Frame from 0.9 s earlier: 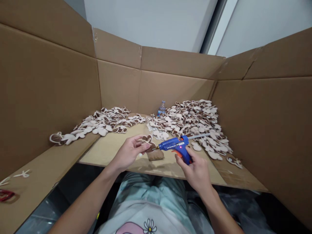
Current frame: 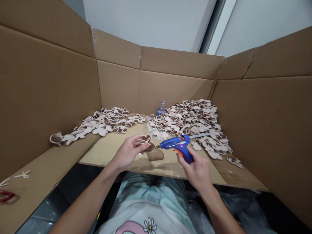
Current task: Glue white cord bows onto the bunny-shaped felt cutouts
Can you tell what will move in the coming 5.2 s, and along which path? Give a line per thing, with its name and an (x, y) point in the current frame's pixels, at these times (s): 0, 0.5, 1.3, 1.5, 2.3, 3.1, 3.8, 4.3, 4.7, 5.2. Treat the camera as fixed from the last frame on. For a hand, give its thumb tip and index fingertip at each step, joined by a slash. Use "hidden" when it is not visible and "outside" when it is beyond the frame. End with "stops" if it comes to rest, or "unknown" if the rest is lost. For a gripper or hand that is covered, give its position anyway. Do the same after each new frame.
blue hot glue gun: (178, 144) (178, 152) stops
brown felt bunny cutout: (147, 143) (144, 141) (135, 134) (132, 132) (132, 131) (155, 141) (161, 148) (163, 150) (165, 152) (160, 154)
small white cord bow: hidden hidden hidden hidden (144, 150) (166, 152) (167, 160) (167, 161) (167, 162) hidden
left hand: (150, 144)/(151, 140) (147, 142)/(148, 138) (137, 135)/(133, 130) (134, 132)/(130, 128) (133, 132)/(126, 133) (155, 150)/(159, 144) (165, 161)/(166, 152) (165, 161)/(167, 155) (166, 163)/(166, 158) (167, 168)/(158, 159)
right hand: (179, 154)/(180, 151) (179, 156)/(180, 158) (141, 155)/(141, 154) unknown

